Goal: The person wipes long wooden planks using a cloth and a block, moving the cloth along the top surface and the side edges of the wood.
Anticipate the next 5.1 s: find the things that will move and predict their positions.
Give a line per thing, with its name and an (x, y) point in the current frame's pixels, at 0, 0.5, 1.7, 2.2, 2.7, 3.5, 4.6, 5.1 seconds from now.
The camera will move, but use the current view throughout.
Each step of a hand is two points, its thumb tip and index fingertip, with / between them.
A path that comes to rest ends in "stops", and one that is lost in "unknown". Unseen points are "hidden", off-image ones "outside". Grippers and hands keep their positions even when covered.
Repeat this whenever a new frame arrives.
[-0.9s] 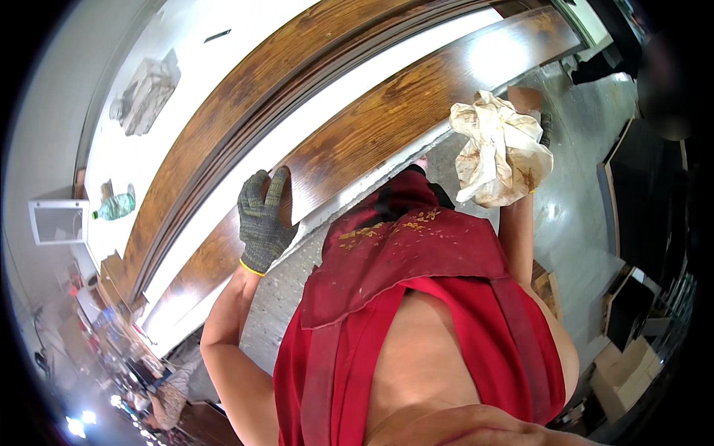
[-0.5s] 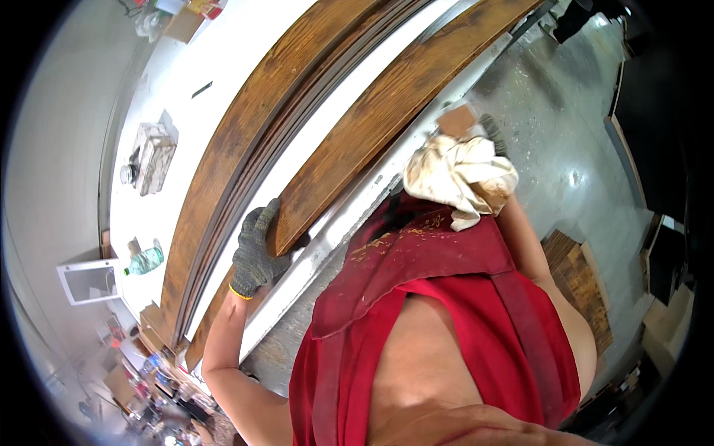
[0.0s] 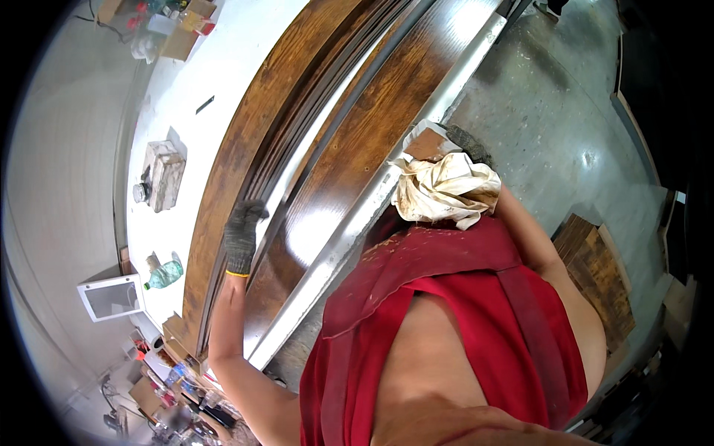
long brown wooden plank: (309, 159) (314, 152) (273, 180) (239, 195) (229, 214) (236, 205) (230, 179) (249, 110)
stained white cloth with sanding block: (444, 185) (452, 187) (417, 151) (385, 124) (381, 125) (384, 129) (371, 153) (346, 160)
left hand: (259, 212)/(261, 203) (288, 208)/(277, 195) (267, 197)/(246, 175) (246, 141)/(227, 122) (258, 95)/(246, 80) (236, 257)/(231, 259) (230, 263)/(225, 266) (228, 162)/(207, 147)
right hand: (483, 143)/(439, 140) (486, 140)/(439, 141) (382, 83)/(359, 95) (338, 80)/(325, 90) (320, 90)/(311, 98) (312, 94)/(304, 100) (316, 89)/(308, 94) (288, 89)/(282, 101)

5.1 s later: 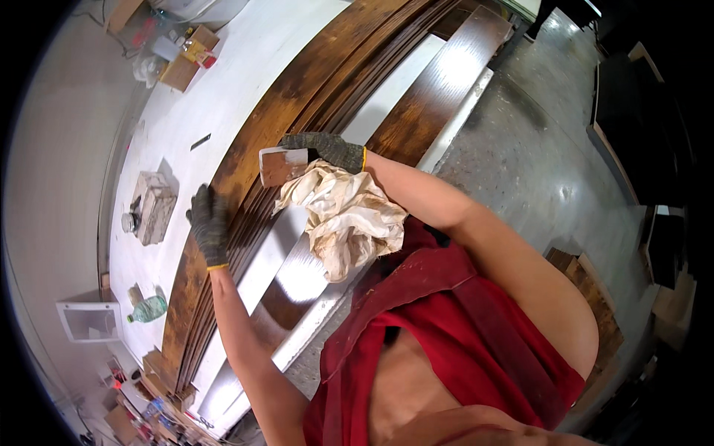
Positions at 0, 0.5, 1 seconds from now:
long brown wooden plank: (247, 156) (260, 133) (271, 118)
left hand: (222, 207)/(201, 189) (261, 180)/(242, 134) (256, 168)/(242, 136)

